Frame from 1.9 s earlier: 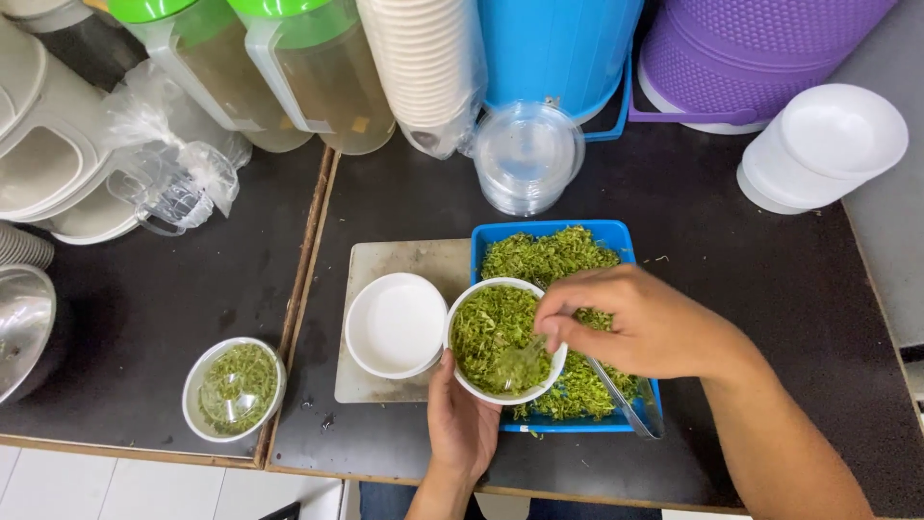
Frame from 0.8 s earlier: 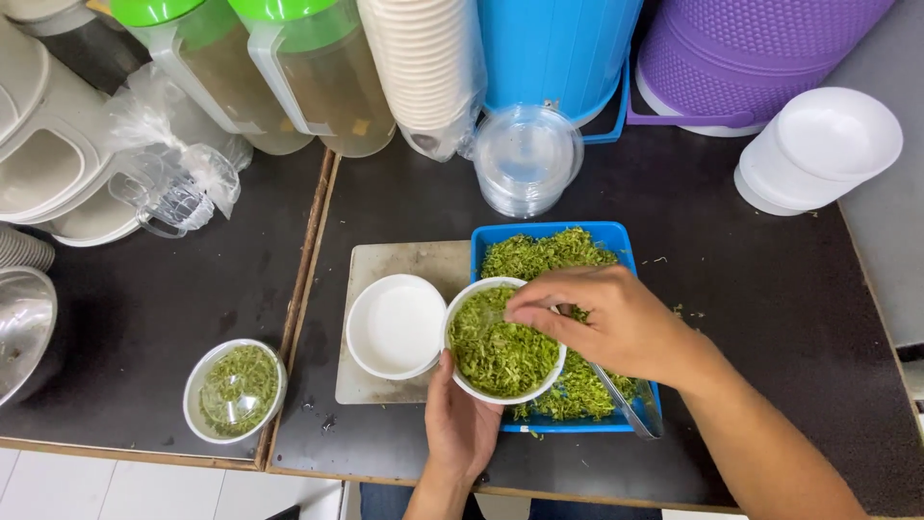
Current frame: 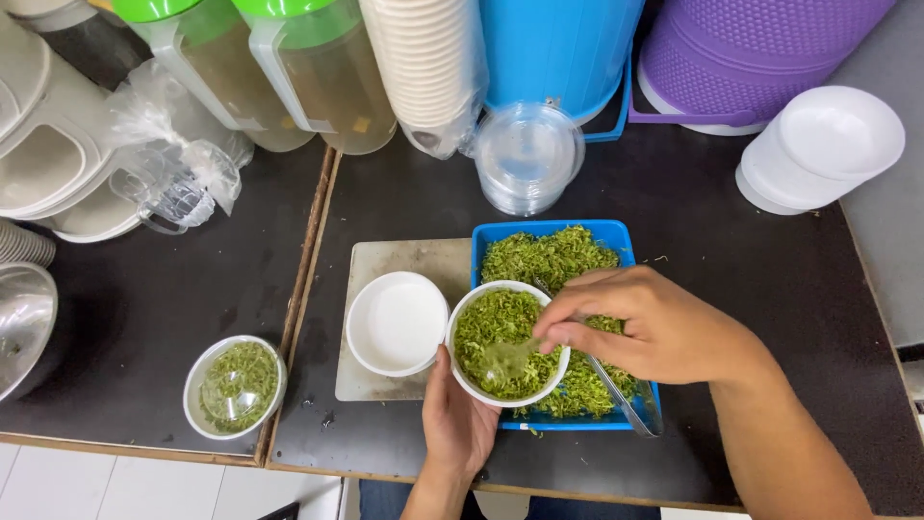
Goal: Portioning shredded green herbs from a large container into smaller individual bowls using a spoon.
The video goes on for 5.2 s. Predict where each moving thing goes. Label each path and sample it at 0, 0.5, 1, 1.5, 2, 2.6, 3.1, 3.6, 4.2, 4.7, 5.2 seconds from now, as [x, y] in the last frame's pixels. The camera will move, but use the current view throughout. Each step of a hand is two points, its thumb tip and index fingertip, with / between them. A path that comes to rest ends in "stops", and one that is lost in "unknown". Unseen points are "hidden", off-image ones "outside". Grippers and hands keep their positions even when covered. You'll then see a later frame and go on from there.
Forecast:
clear plastic spoon: [528, 348] [534, 357] [511, 331] [512, 306] [523, 304] [544, 315] [547, 332] [516, 336] [513, 351] [515, 361] [512, 360]
right hand: [547, 340]/[529, 344] [546, 343]/[530, 346] [527, 332]/[507, 323] [532, 316]/[518, 302] [535, 320]/[529, 305] [555, 329]/[552, 318] [553, 337]/[552, 333] [524, 357]/[513, 339] [523, 373]/[517, 358] [520, 375]/[511, 364] [519, 370]/[506, 363]

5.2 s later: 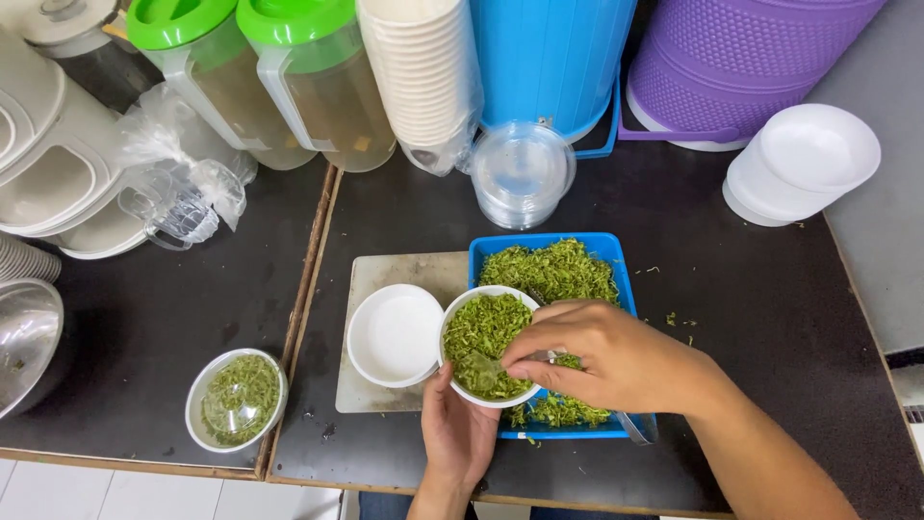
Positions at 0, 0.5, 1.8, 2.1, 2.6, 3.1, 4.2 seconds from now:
clear plastic spoon: [507, 367] [501, 362] [507, 328] [515, 322] [514, 311] [516, 314] [526, 317]
left hand: [447, 365]/[462, 322] [450, 365]/[463, 319] [446, 361]/[466, 322] [445, 361]/[462, 322] [454, 366]/[469, 327] [464, 374]/[468, 329] [449, 369]/[463, 329]
right hand: [514, 376]/[501, 369] [514, 370]/[501, 365] [513, 346]/[498, 331] [522, 338]/[512, 324] [523, 325]/[514, 313] [523, 326]/[516, 319] [528, 329]/[529, 320]

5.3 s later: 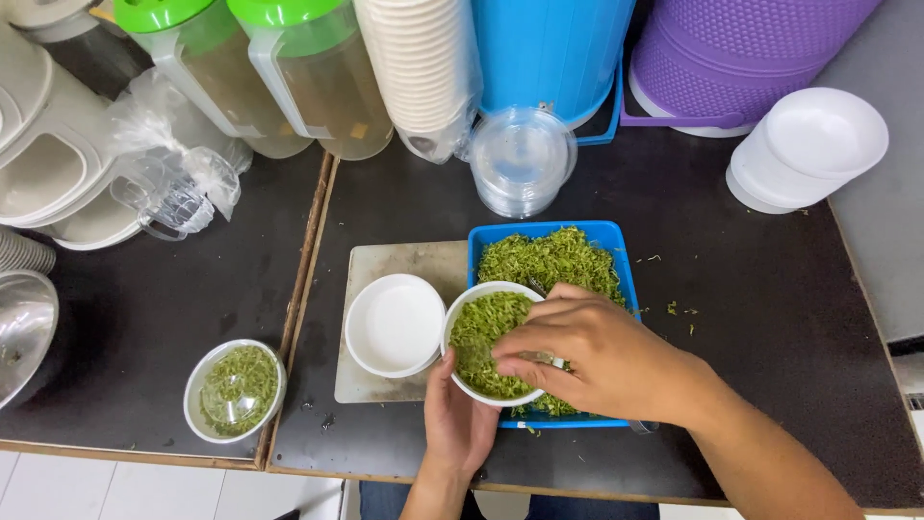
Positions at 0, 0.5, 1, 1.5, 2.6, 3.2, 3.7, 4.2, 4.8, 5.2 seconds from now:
clear plastic spoon: [500, 355] [521, 317] [535, 317] [530, 326] [497, 334] [503, 329] [504, 320] [499, 334] [499, 336] [500, 343]
left hand: [451, 353]/[476, 315] [455, 356]/[469, 315] [456, 360]/[466, 315] [431, 350]/[465, 310] [441, 351]/[466, 313] [450, 356]/[464, 312] [459, 364]/[468, 321] [457, 361]/[471, 320] [446, 356]/[465, 317] [448, 354]/[468, 315]
right hand: [504, 370]/[495, 361] [529, 335]/[519, 325] [543, 329]/[538, 326] [538, 333]/[532, 329] [505, 350]/[488, 334] [512, 347]/[494, 332] [515, 336]/[500, 322] [508, 353]/[494, 337] [507, 349]/[491, 336] [511, 361]/[495, 348]

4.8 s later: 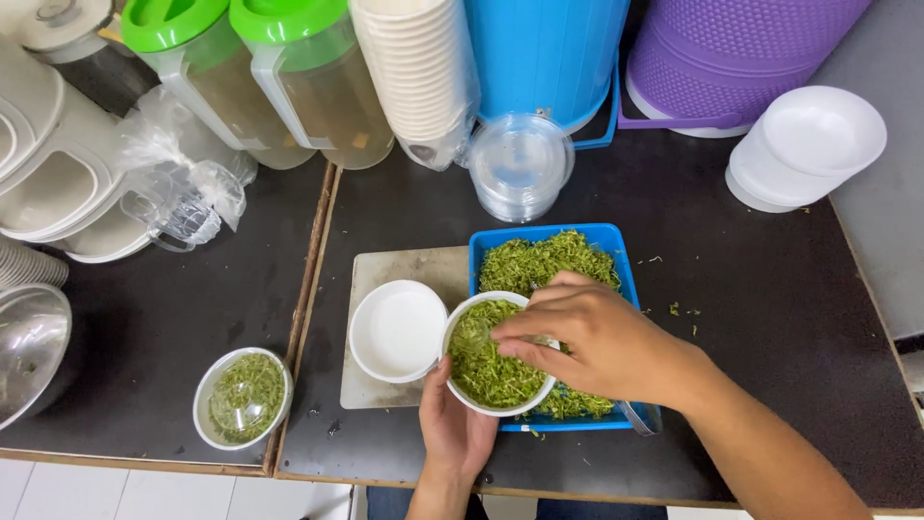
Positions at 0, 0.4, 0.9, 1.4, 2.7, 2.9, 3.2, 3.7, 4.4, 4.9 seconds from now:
clear plastic spoon: [498, 339] [499, 347] [508, 319] [510, 321] [497, 337] [492, 348] [493, 343] [520, 318] [525, 307] [518, 311]
left hand: [448, 361]/[466, 322] [451, 359]/[470, 320] [448, 361]/[464, 322] [446, 362]/[461, 323] [438, 358]/[462, 319] [442, 360]/[467, 321] [445, 362]/[465, 318] [447, 356]/[467, 312] [467, 367]/[472, 318] [469, 369]/[471, 321]
right hand: [506, 352]/[491, 340] [510, 365]/[494, 351] [520, 339]/[503, 325] [521, 336]/[509, 323] [507, 355]/[493, 340] [503, 367]/[489, 355] [504, 361]/[487, 344] [531, 341]/[521, 323] [523, 322]/[517, 310] [517, 325]/[512, 313]

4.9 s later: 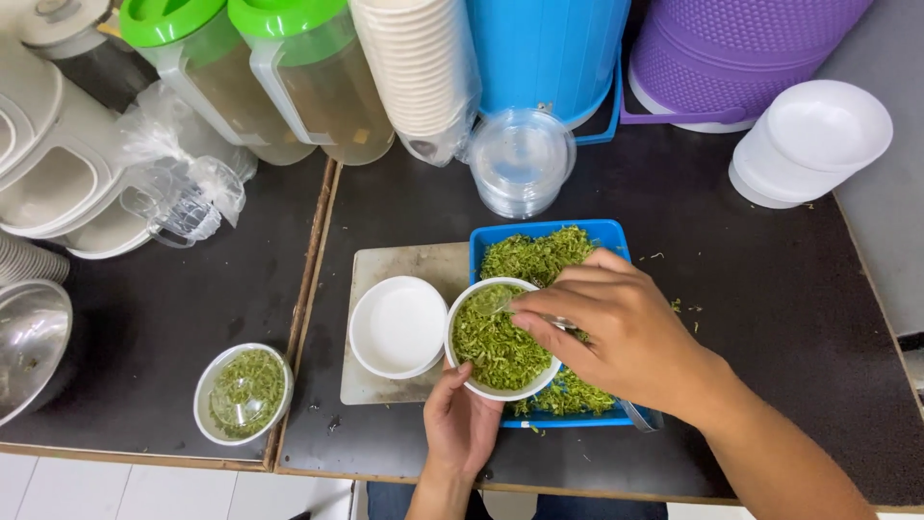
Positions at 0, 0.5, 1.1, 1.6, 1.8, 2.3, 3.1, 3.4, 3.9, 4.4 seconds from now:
clear plastic spoon: [517, 308] [509, 316] [516, 332] [523, 331] [520, 350] [522, 361] [522, 324] [517, 319] [517, 338] [515, 340]
left hand: [468, 365]/[471, 318] [470, 364]/[473, 316] [450, 352]/[464, 309] [451, 353]/[462, 311] [451, 353]/[465, 311] [449, 353]/[465, 312] [444, 349]/[467, 312] [444, 352]/[465, 312] stops
right hand: [516, 322]/[511, 309] [503, 334]/[500, 320] [527, 354]/[512, 335] [544, 351]/[532, 345] [543, 365]/[526, 356] [546, 370]/[527, 367] [561, 330]/[526, 321] [558, 325]/[520, 315] [554, 341]/[525, 341] [553, 340]/[519, 336]

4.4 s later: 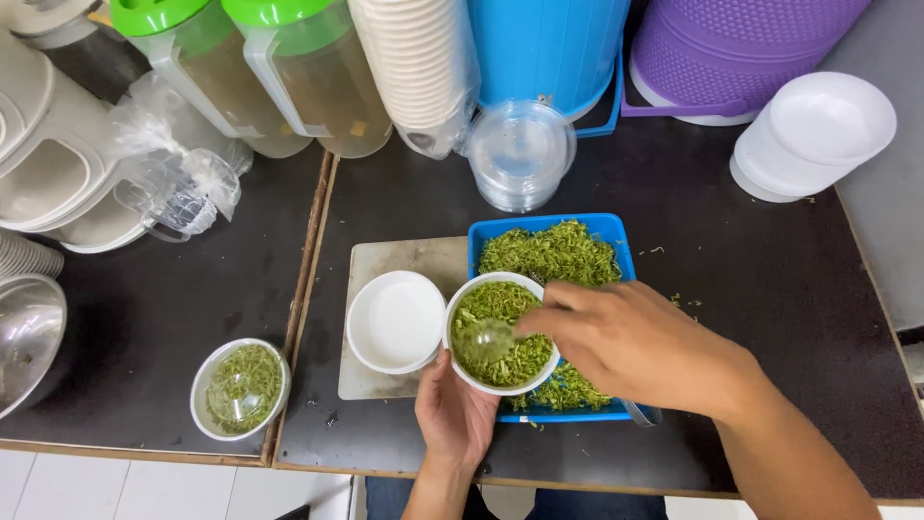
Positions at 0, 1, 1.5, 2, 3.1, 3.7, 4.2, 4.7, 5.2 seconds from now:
clear plastic spoon: [514, 334] [516, 347] [510, 323] [522, 304] [517, 320] [526, 334] [522, 314] [524, 303] [518, 304]
right hand: [553, 334]/[518, 330] [554, 348]/[522, 346] [552, 333]/[512, 320] [562, 320]/[522, 301] [568, 338]/[518, 318] [572, 343]/[526, 330] [566, 330]/[522, 312] [565, 323]/[524, 302] [561, 324]/[520, 304]

